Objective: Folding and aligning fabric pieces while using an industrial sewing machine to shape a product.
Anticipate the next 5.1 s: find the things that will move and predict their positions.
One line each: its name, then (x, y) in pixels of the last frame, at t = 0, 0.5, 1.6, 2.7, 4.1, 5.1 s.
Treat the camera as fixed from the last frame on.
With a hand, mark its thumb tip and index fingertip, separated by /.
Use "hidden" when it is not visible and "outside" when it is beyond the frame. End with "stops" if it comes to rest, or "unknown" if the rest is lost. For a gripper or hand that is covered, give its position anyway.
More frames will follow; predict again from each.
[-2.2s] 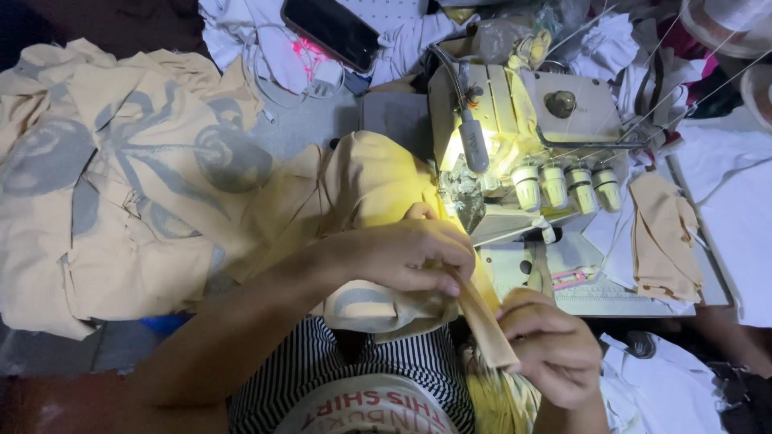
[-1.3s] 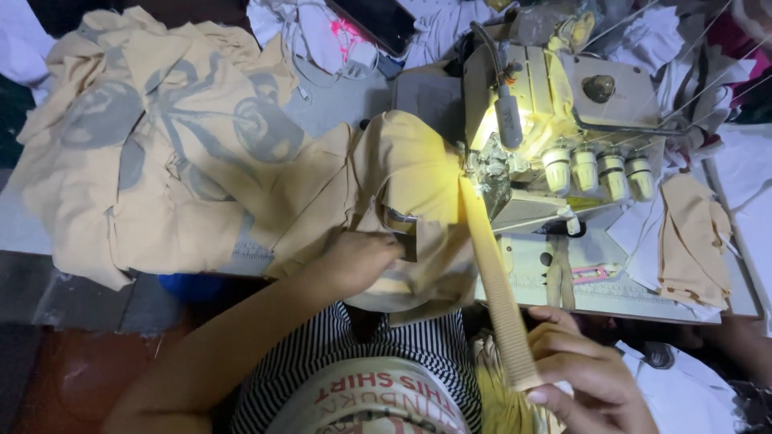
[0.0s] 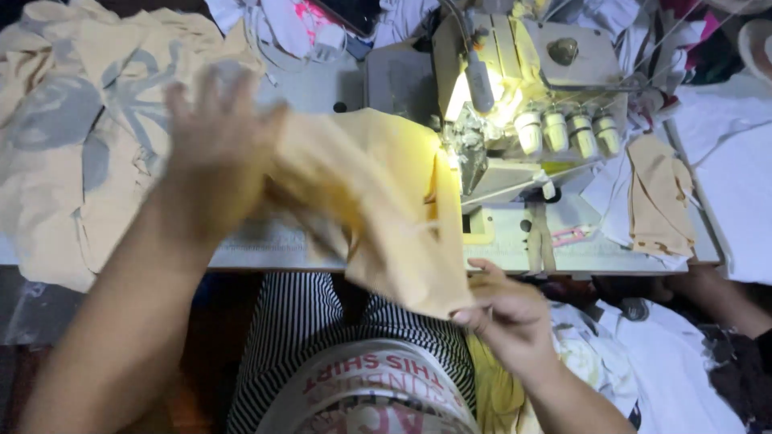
beige printed garment piece: (368, 205) (361, 210) (360, 177) (355, 174) (370, 186) (392, 170)
beige ribbed fabric strip: (450, 235) (453, 234) (399, 199) (390, 212) (428, 183) (423, 181)
left hand: (270, 146)/(305, 110) (456, 314)/(491, 295) (349, 259)/(352, 253) (329, 240)/(336, 241) (394, 144)/(388, 134) (366, 208)/(363, 210)
right hand: (461, 316)/(461, 312) (457, 338)/(466, 339) (459, 177)/(440, 181) (443, 204)/(430, 204) (454, 199)/(453, 204) (492, 178)/(486, 182)

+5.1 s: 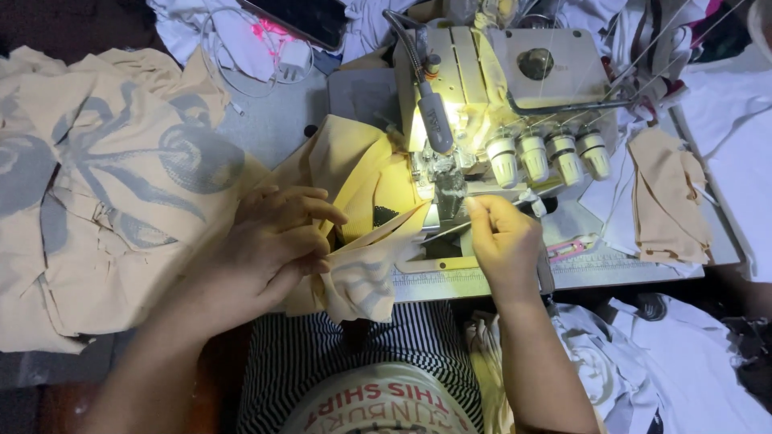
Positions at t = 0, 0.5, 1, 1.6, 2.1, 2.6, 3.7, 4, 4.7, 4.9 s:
beige printed garment piece: (350, 217) (341, 217) (340, 219) (337, 225) (346, 228) (322, 217) (341, 207) (329, 212) (299, 243) (303, 249)
beige ribbed fabric strip: (386, 227) (391, 241) (384, 252) (423, 251) (424, 212) (405, 206) (409, 201) (407, 184) (362, 191) (359, 190)
left hand: (323, 263)/(320, 266) (346, 293)/(335, 299) (336, 292)/(329, 303) (388, 273)/(373, 250) (384, 206)/(379, 202) (405, 264)/(395, 234) (353, 206)/(370, 203) (299, 122)/(305, 108) (267, 187)/(267, 199) (268, 190)/(279, 195)
right hand: (473, 205)/(466, 208) (426, 216)/(410, 221) (414, 250)/(398, 255) (448, 305)/(426, 306) (433, 242)/(429, 249) (405, 254)/(398, 252) (427, 220)/(421, 222) (432, 211)/(422, 209) (430, 208)/(419, 183) (426, 204)/(415, 191)

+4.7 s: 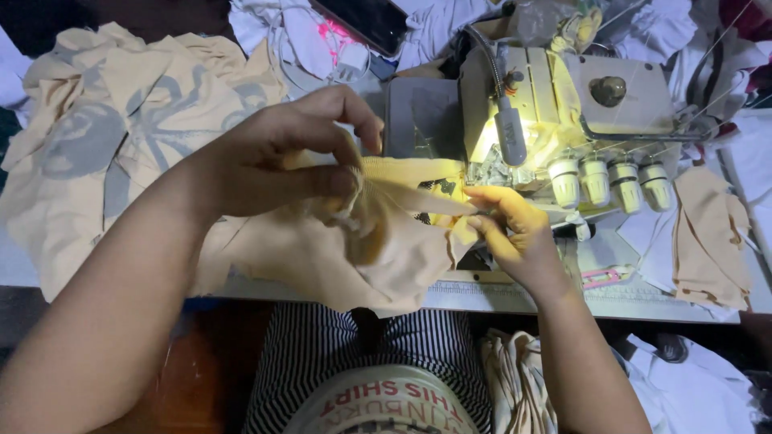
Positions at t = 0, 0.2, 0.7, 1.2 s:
beige printed garment piece: (356, 235) (363, 241) (369, 239) (405, 245)
beige ribbed fabric strip: (422, 193) (423, 191) (422, 211) (478, 239)
left hand: (350, 178)/(348, 189) (357, 180)/(362, 187) (351, 211)/(354, 210) (464, 319)/(451, 313)
right hand: (477, 218)/(470, 192) (476, 213)/(467, 200) (476, 238)/(463, 229) (503, 293)/(490, 289)

